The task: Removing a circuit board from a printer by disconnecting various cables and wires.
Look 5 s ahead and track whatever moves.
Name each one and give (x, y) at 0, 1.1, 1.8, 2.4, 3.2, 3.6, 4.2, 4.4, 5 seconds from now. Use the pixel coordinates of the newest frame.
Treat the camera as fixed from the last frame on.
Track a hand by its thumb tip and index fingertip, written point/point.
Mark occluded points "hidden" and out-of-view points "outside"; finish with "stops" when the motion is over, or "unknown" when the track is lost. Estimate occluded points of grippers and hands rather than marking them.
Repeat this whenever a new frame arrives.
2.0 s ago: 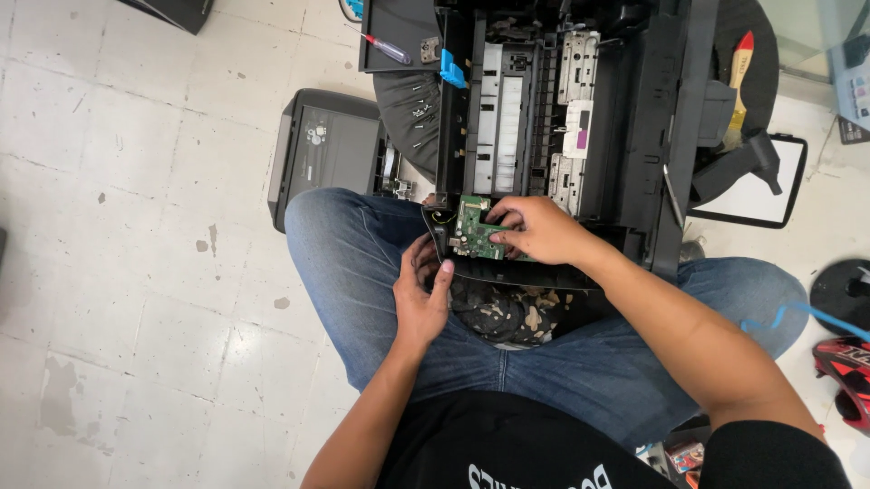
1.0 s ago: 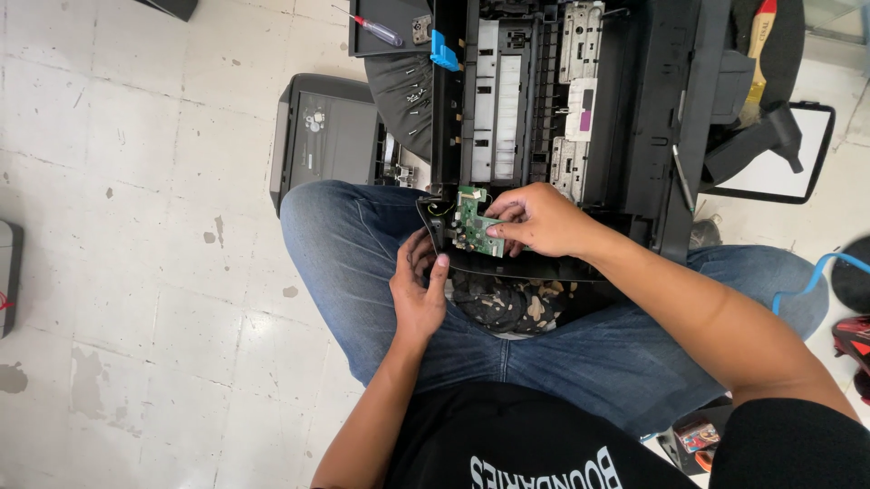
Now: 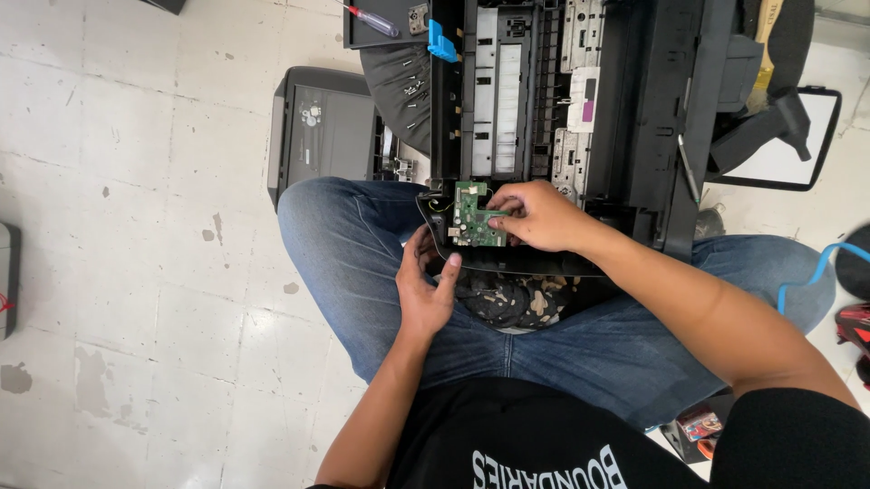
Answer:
green circuit board: (476, 217) (477, 221) (477, 221) (477, 219) (473, 220) (473, 222) (471, 216) (471, 214) (518, 210)
left hand: (460, 255)/(429, 224) (459, 260)/(434, 232) (459, 260)/(422, 227) (438, 255)/(418, 225) (444, 201)/(406, 154) (443, 217)/(412, 164) (434, 206)/(412, 162) (435, 204)/(412, 160) (449, 191)/(464, 159)
right hand: (495, 224)/(491, 214) (493, 225)/(488, 216) (493, 224)/(487, 215) (493, 225)/(490, 215) (490, 222)/(491, 201) (484, 193)/(478, 178) (469, 203)/(474, 167) (478, 221)/(479, 194) (525, 202)/(503, 167)

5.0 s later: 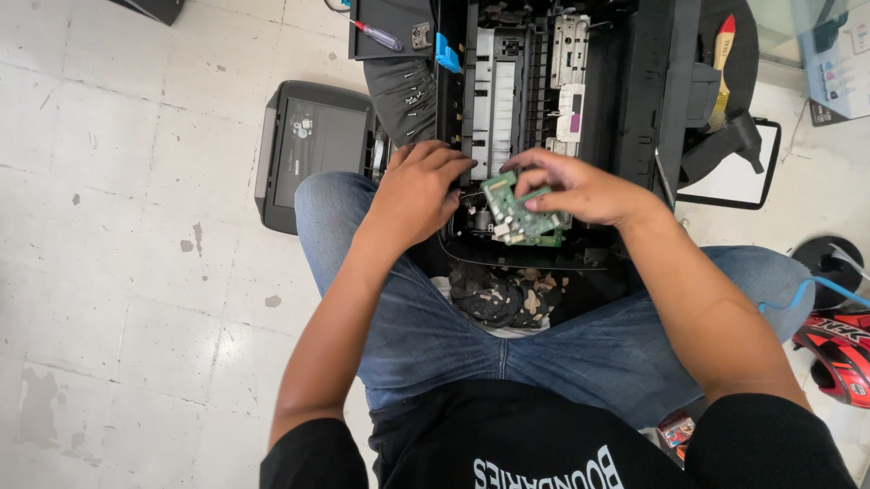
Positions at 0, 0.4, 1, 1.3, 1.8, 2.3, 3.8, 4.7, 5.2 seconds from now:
green circuit board: (519, 211) (563, 138) (562, 148) (560, 148) (554, 152) (557, 141) (398, 115) (406, 115) (422, 124)
thin wires with white connector: hidden (483, 207) (481, 206) (480, 204) (475, 204) (477, 206) (459, 229) stops
left hand: (455, 192)/(469, 163) (458, 206)/(463, 186) (462, 204)/(461, 186) (460, 188)/(461, 181) (450, 199)/(452, 197) (459, 199)/(460, 190) (381, 118)/(387, 111) (394, 115)/(402, 116) (410, 126)/(398, 106)
right hand: (527, 202)/(505, 170) (581, 148)/(570, 91) (571, 153)/(569, 99) (572, 155)/(569, 102) (563, 158)/(559, 108) (562, 145)/(556, 121) (463, 222)/(456, 206) (457, 215)/(453, 210) (463, 219)/(467, 224)

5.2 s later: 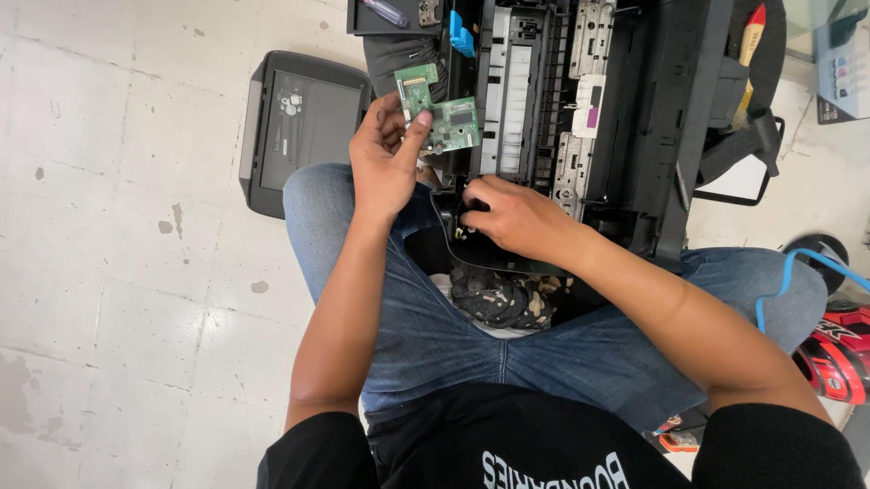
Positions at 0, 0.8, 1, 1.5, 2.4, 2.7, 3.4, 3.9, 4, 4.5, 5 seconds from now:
green circuit board: (436, 115) (555, 160) (546, 164) (516, 198) (511, 195) (510, 200) (503, 215) stops
thin wires with white connector: (465, 228) (492, 205) hidden hidden hidden hidden hidden hidden hidden hidden hidden
left hand: (424, 117)/(411, 95) (477, 205)/(484, 192) (488, 210)/(490, 207) (474, 234)/(458, 224) (453, 273)/(466, 224) (451, 265)/(462, 223) (470, 214)/(467, 205) (465, 199)/(464, 200) stops
right hand: (473, 217)/(477, 223) (559, 160)/(563, 136) (551, 164)/(556, 136) (520, 195)/(516, 164) (516, 194)/(511, 163) (516, 198)/(510, 167) (507, 212)/(500, 182) stops

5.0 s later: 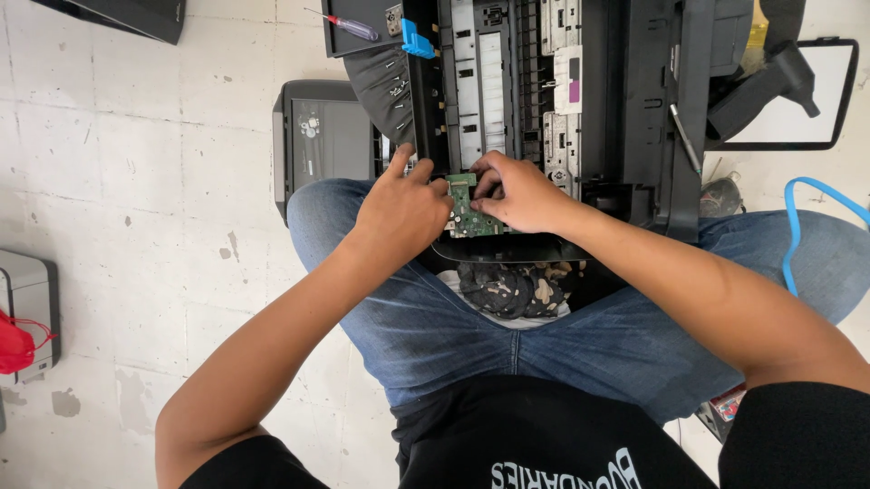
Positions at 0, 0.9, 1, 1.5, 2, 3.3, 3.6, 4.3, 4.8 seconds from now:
green circuit board: (473, 208) (470, 209) (470, 207) (469, 208) (469, 209) (475, 207) (468, 205) (522, 115) (519, 121)
left hand: (431, 205)/(434, 203) (413, 196)/(409, 176) (407, 202)/(404, 182) (396, 191)/(394, 179) (408, 199)/(397, 187) (419, 210)/(418, 194) (431, 220)/(437, 203) (432, 217)/(432, 197) (436, 185)/(431, 174)
right hand: (476, 208)/(474, 175) (485, 207)/(483, 164) (485, 206)/(483, 163) (489, 191)/(486, 162) (465, 227)/(461, 207) (483, 202)/(482, 172) (477, 204)/(467, 177) (542, 121)/(532, 80) (537, 128)/(528, 85)

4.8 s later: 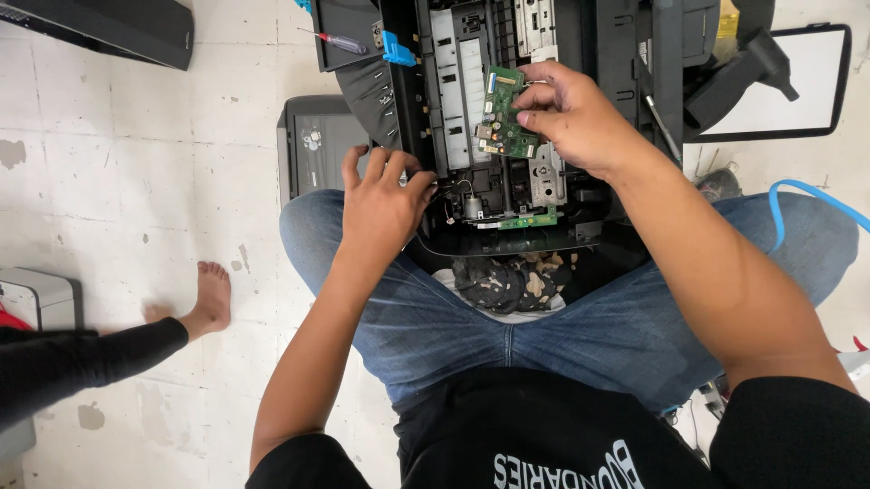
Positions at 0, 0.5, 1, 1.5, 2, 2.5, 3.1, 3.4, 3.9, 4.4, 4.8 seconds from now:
green circuit board: (508, 115) (505, 114) (506, 111) (514, 107) (514, 112) (516, 211) (512, 219) stops
left hand: (429, 182)/(424, 172) (465, 218)/(465, 203) (464, 232)/(461, 223) (448, 216)/(447, 199) (457, 231)/(458, 211) (452, 232)/(452, 223) stops
right hand: (526, 120)/(515, 79) (524, 119)/(512, 81) (523, 119)/(512, 78) (525, 116)/(515, 76) (530, 124)/(510, 81) (483, 201)/(482, 200) (478, 211)/(474, 206) (479, 212)/(473, 204) (473, 206)/(462, 200) (471, 209)/(459, 212) (467, 212)/(454, 222)

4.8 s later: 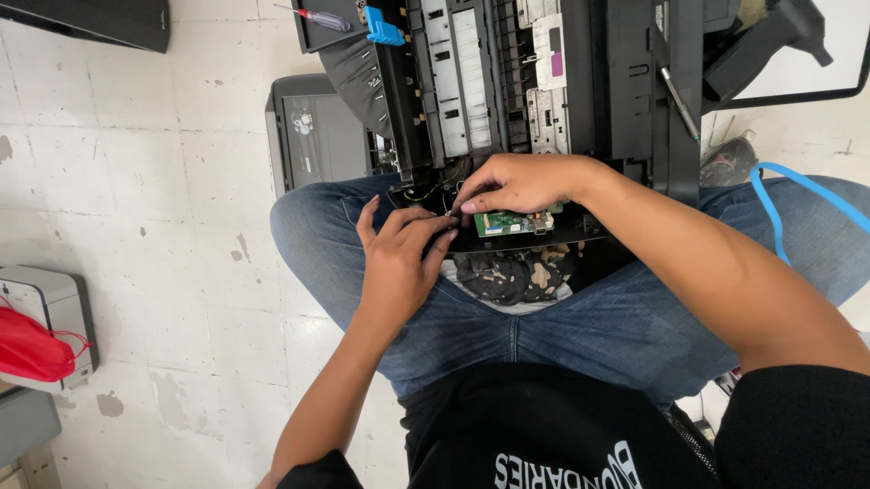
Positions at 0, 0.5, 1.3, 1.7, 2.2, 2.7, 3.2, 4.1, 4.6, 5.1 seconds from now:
left hand: (452, 228)/(451, 220) (454, 232)/(448, 220) (457, 238)/(449, 231) (463, 241)/(457, 234) (467, 238)/(462, 233) (468, 239)/(461, 236) (468, 238)/(462, 236) (470, 236)/(465, 235) (465, 236)/(453, 237) (465, 236)/(454, 236)
right hand: (468, 207)/(455, 216) (466, 217)/(449, 222) (471, 192)/(465, 195) (484, 194)/(467, 197) (485, 201)/(465, 195) (487, 197)/(470, 197) (492, 197)/(473, 202) (498, 193)/(473, 199) (512, 192)/(477, 196) (502, 188)/(474, 189)

